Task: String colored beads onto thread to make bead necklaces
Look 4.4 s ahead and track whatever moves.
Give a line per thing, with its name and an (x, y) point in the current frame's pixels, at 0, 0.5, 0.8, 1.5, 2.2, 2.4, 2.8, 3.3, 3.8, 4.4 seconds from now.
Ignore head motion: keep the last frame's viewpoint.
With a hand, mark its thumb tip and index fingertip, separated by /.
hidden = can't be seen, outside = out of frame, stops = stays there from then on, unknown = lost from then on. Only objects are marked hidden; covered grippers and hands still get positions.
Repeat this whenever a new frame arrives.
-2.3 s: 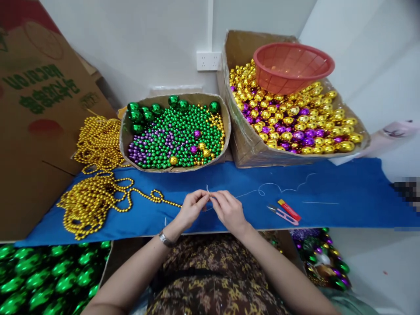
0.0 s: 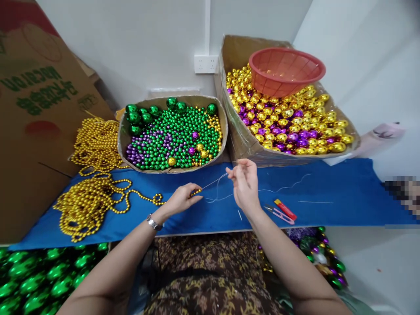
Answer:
short gold bead strand on thread: (196, 192) (196, 195) (202, 197) (207, 218) (205, 218) (205, 219) (204, 219) (204, 208) (216, 186) (264, 176)
long gold bead strand: (87, 205) (82, 207) (91, 203) (97, 201) (93, 203) (92, 204) (92, 203) (90, 204) (92, 201) (101, 199)
left hand: (202, 197)/(202, 193) (197, 200)/(199, 197) (172, 205)/(173, 205) (175, 222)/(178, 219) (165, 220)/(167, 218) (163, 221)/(164, 220) (161, 221)/(165, 221) (162, 212)/(165, 212) (174, 196)/(172, 200) (148, 188)/(146, 190)
right hand: (232, 168)/(233, 164) (209, 189)/(207, 193) (235, 192)/(233, 195) (243, 211)/(245, 215) (243, 211)/(245, 216) (243, 212)/(245, 216) (243, 212)/(245, 215) (243, 201)/(245, 204) (181, 204)/(180, 195) (290, 178)/(285, 174)

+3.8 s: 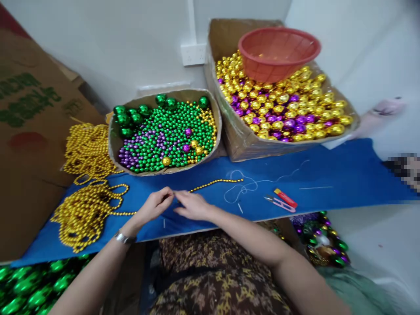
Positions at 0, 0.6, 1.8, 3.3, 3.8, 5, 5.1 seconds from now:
pink thread snips: (281, 204) (281, 204) (218, 187) (391, 256) (372, 257) (327, 193) (318, 193)
short gold bead strand on thread: (215, 182) (263, 167) (287, 163) stops
long gold bead strand: (84, 213) (97, 208) (81, 213) (165, 188) stops
left hand: (172, 197)/(171, 201) (146, 192)/(144, 194) (151, 188)/(149, 191) (311, 225)/(306, 227) (315, 227)/(312, 230) (257, 147)/(252, 147) (250, 153)/(245, 154)
right hand: (181, 204)/(178, 195) (289, 166)/(284, 164) (212, 189)/(214, 184) (347, 253)/(336, 250) (338, 252)/(329, 241) (297, 194)/(294, 185) (290, 194)/(288, 186)

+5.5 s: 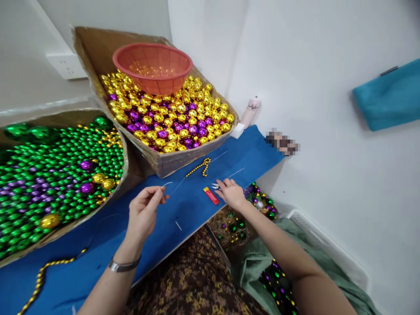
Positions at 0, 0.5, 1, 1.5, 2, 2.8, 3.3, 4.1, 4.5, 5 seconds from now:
long beading needle: (236, 172) (224, 179) (208, 189) (184, 204) (183, 204) (182, 205) (181, 206) (178, 207) (194, 162) (221, 85)
left hand: (162, 191)/(163, 190) (172, 198)/(174, 198) (173, 202)/(174, 202) (173, 203)/(174, 201) (174, 204)/(174, 201) (174, 204)/(174, 202) (175, 205)/(176, 202) (170, 199)/(175, 201) (170, 197)/(172, 203) (170, 186)/(172, 192)
right hand: (219, 188)/(218, 180) (233, 178)/(231, 179) (193, 207)/(190, 211) (187, 210)/(182, 211) (185, 211)/(184, 213) (183, 211)/(182, 215) (182, 212)/(180, 216) (179, 214)/(177, 212) (175, 205)/(172, 201) (197, 109)/(195, 114)

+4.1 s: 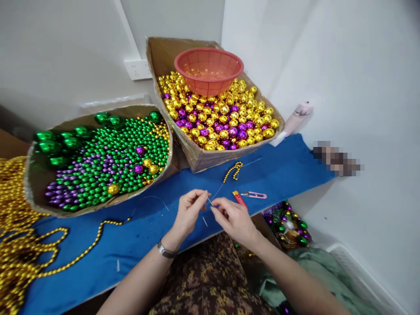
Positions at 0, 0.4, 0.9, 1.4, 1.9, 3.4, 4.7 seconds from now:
long beading needle: (211, 202) (235, 163) (284, 85) outside (174, 69) (151, 140) (163, 184)
short gold bead strand on thread: (234, 170) (234, 170) (235, 164) (247, 150) (232, 174) (196, 176) (196, 176)
left hand: (208, 193)/(210, 196) (207, 190)/(207, 197) (204, 181)/(204, 187) (215, 175)/(216, 181) (202, 187)/(204, 190) (182, 194)/(187, 195) (137, 174)/(141, 172)
right hand: (214, 209)/(211, 207) (214, 200)/(209, 195) (257, 109)/(249, 114) (251, 33)/(246, 51) (193, 101)/(199, 115) (155, 153)/(156, 159) (173, 194)/(171, 194)

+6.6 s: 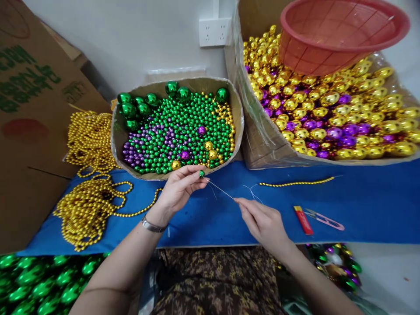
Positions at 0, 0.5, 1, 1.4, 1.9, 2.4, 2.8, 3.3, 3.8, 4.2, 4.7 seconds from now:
long beading needle: (222, 191) (224, 191) (224, 185) (222, 188) (216, 189) (216, 190) (217, 197) (216, 198) (216, 201) (212, 199) (220, 188)
small green bead: (202, 174) (204, 177) (236, 196) (233, 196) (228, 198) (230, 200) (226, 203) (225, 204) (224, 206) (223, 207) (234, 201)
large gold bead: (176, 164) (176, 164) (176, 164) (176, 163) (189, 173) (193, 181) (202, 189) (201, 190) (209, 200) (213, 201) (225, 193)
left hand: (201, 172)/(204, 168) (204, 175)/(206, 170) (180, 166)/(180, 159) (180, 164)/(178, 160) (184, 169)/(191, 161) (191, 180)/(196, 170) (204, 190)/(207, 178) (203, 192)/(203, 180) (213, 203)/(212, 189) (209, 202)/(211, 184) (185, 159)/(191, 156)
right hand: (242, 207)/(234, 200) (244, 207)/(235, 199) (244, 204)/(235, 198) (241, 204)/(233, 198) (238, 206)/(230, 200) (240, 208)/(232, 202) (235, 209)/(227, 203) (233, 210)/(225, 205) (232, 211)/(224, 208) (230, 209)/(226, 215) (239, 205)/(233, 207)

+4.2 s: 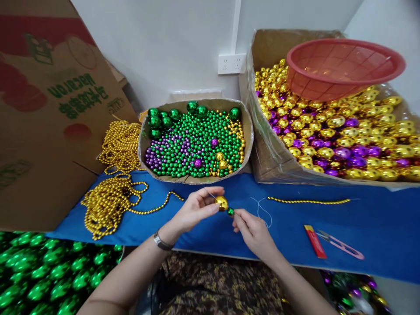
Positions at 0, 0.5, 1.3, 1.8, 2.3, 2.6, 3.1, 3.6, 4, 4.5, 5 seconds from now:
long beading needle: (220, 203) (228, 193) (231, 189) (230, 190) (221, 193) (220, 195) (222, 206) (219, 195) (217, 185) stops
small green bead: (230, 212) (241, 207) (242, 204) (240, 204) (235, 208) (234, 210) (232, 214) hidden hidden hidden hidden
large gold bead: (221, 204) (233, 198) (235, 194) (233, 193) (225, 198) (224, 200) (224, 206) (222, 208) (220, 209) (223, 204) (225, 208)
small purple bead: hidden hidden hidden (197, 149) (206, 179) (205, 180) (218, 202) (216, 203) (214, 204) (218, 200) (219, 209)
large green bead: hidden hidden hidden hidden (153, 113) (153, 113) (153, 113) (153, 113) (153, 113) (151, 113) (181, 162)
left hand: (218, 202)/(221, 187) (198, 165)/(203, 164) (190, 151)/(192, 150) (198, 151)/(199, 148) (205, 176)/(209, 173) (204, 178)/(208, 176) (218, 198)/(218, 198) (217, 196)/(222, 193) (210, 173)/(213, 177) (165, 121)/(159, 114) (176, 155)/(183, 153)
right hand: (237, 214)/(232, 220) (245, 211)/(240, 213) (248, 209)/(242, 211) (244, 210)/(239, 213) (241, 214)/(236, 215) (241, 216)/(235, 216) (237, 217)/(232, 216) (231, 206)/(225, 196) (229, 199)/(221, 193) (227, 199)/(221, 194) (226, 196)/(220, 193)

